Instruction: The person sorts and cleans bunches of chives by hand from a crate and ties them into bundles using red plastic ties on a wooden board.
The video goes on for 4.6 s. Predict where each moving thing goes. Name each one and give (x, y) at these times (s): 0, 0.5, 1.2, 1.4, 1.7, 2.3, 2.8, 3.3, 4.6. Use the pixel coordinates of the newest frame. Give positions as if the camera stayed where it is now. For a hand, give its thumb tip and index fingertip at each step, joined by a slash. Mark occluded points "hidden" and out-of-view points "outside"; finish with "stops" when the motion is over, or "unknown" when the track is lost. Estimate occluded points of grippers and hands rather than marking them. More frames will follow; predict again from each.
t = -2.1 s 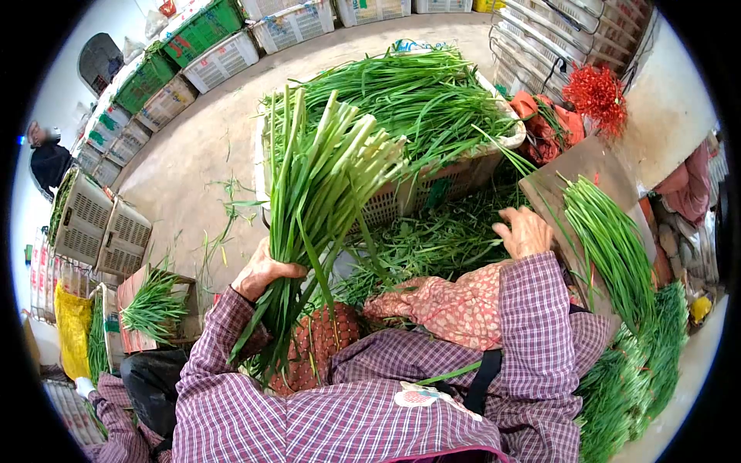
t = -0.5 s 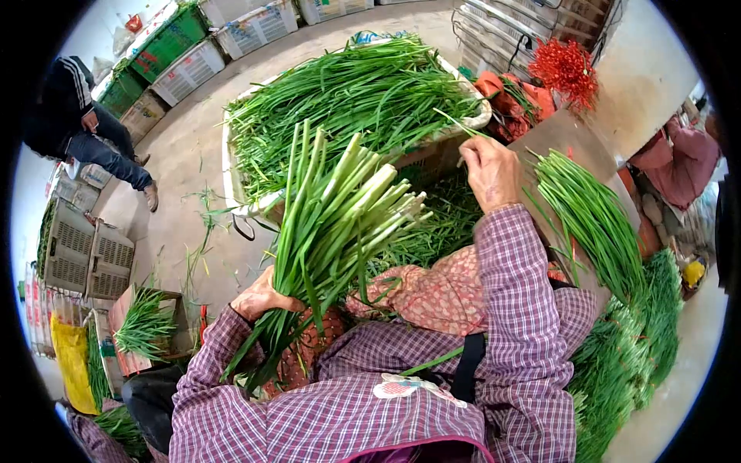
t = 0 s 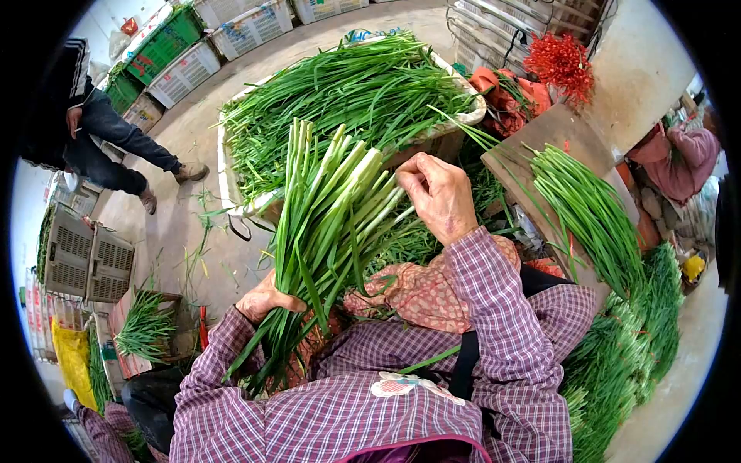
bunch of green chives: (321, 229) (323, 227) (347, 203) (386, 189) (473, 215) (466, 233) (423, 242) (422, 246) (316, 199)
left hand: (302, 312)/(307, 271) (309, 312)/(315, 270) (332, 290)/(344, 267) (393, 279)/(400, 241) (492, 318)/(481, 263) (357, 226)/(388, 181) (398, 146)/(402, 117) (391, 141)/(399, 115) (279, 3)/(291, 10)
right hand: (400, 177)/(408, 172) (401, 175)/(410, 160) (421, 165)/(400, 160) (471, 121)/(422, 114) (528, 160)/(455, 121) (522, 166)/(447, 141) (416, 163)/(416, 110) (418, 142)/(416, 116) (262, 141)/(274, 89)

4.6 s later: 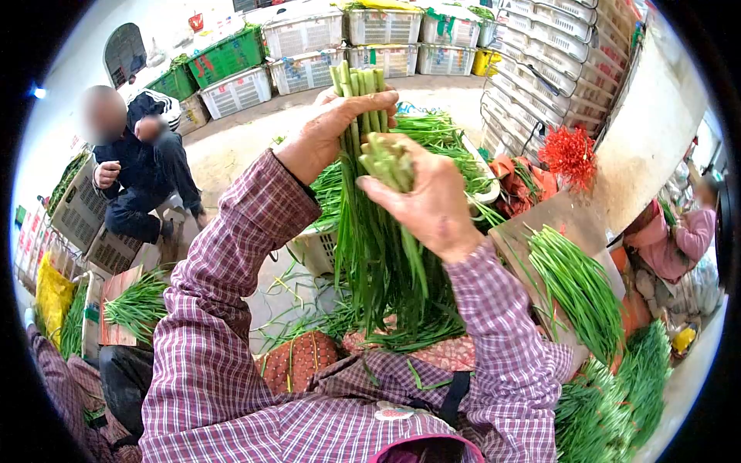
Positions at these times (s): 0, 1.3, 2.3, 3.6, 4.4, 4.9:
bunch of green chives: (382, 226) (387, 240) (413, 270) (398, 247) (448, 328) (443, 323)
left hand: (389, 93)/(390, 96) (356, 134)/(371, 132) (427, 206)/(435, 177) (411, 169)/(426, 143) (500, 415)/(508, 407) (495, 413)/(500, 402)
right hand: (365, 179)/(376, 150) (425, 156)/(419, 152) (414, 171)/(430, 159) (499, 169)/(504, 145) (539, 319)/(539, 312) (509, 304)/(514, 289)

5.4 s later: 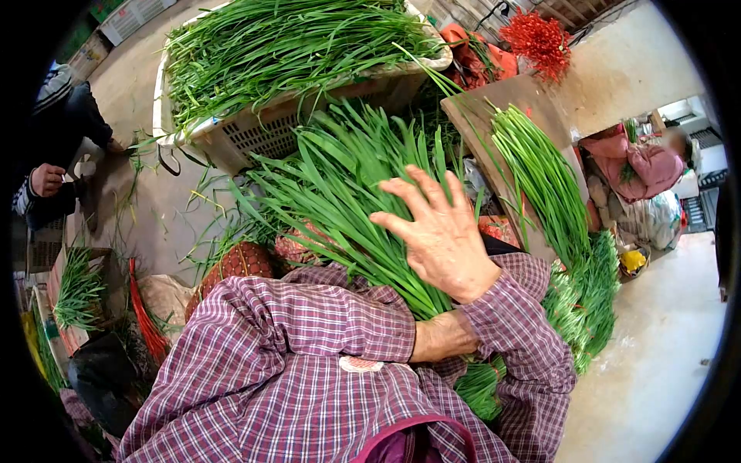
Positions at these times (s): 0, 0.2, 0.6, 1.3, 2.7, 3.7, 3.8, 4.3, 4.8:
bunch of green chives: (365, 214) (361, 215) (390, 215) (389, 218) (335, 90) outside (649, 24) (694, 215) (574, 166)
left hand: (465, 340)/(490, 328) (463, 338)/(478, 325) (456, 334)/(469, 319) (473, 328)/(488, 319) outside unknown
right hand: (416, 237)/(387, 214) (401, 221)/(382, 210) (426, 106)/(427, 97) (490, 148)/(493, 131) (219, 149)/(193, 93) (328, 13)/outside (359, 4)/outside (660, 212)/(698, 197) (550, 188)/(569, 154)

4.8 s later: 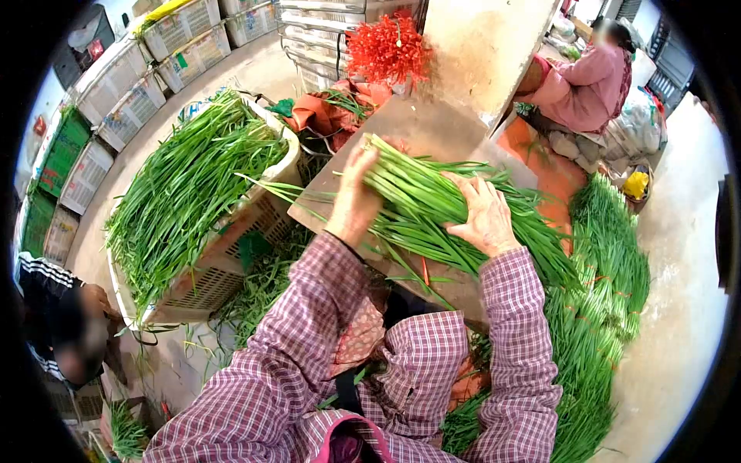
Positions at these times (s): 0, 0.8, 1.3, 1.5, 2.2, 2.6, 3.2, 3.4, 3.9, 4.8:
long single chive stalk: (281, 190) (281, 190) (266, 144) outside (406, 149) hidden hidden hidden hidden hidden
left hand: (374, 150)/(376, 137) (429, 209)/(437, 175) (437, 219)/(441, 182) (427, 238)/(436, 174) (425, 219)/(434, 173) (417, 214)/(421, 160) (367, 168)/(371, 134) (341, 178)/(344, 163) (237, 88)/(241, 82) (406, 131)/(406, 125)
right hand: (449, 227)/(448, 174) (286, 171)/(293, 153) (244, 106)/(247, 113) unknown

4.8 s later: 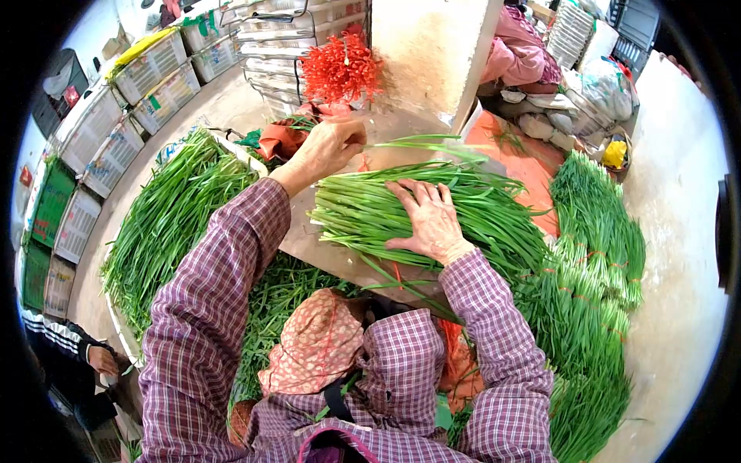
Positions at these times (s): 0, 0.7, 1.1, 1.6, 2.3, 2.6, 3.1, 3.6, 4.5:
thin single chive stalk: (419, 142) (410, 169) (393, 170) hidden hidden hidden hidden hidden hidden
left hand: (357, 147)/(356, 142) (359, 183)/(362, 181) (356, 187)/(360, 188) (320, 186)/(317, 191) (313, 180)/(309, 188) (283, 150)/(298, 154) (328, 196)/(321, 145) (380, 242)/(411, 169) (384, 233)/(400, 167)
right hand: (394, 243)/(391, 183) (392, 241)/(386, 194) (391, 237)/(380, 177) (392, 235)/(381, 184) (392, 236)/(380, 184) (389, 238)/(379, 182) (392, 236)/(383, 180) (398, 232)/(409, 175) (425, 278)/(431, 276)

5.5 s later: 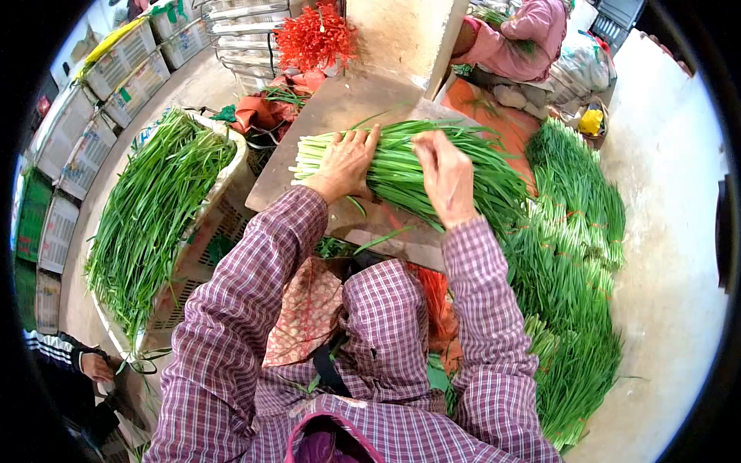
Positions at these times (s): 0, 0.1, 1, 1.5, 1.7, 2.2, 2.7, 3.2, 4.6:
right hand: (415, 148)/(415, 145) (414, 168)/(415, 167) (395, 180)/(403, 175) (391, 176)/(403, 169) (398, 170)/(407, 171) (419, 168)/(413, 175) (525, 203)/(525, 202) (503, 196)/(503, 187) (487, 189)/(487, 180)

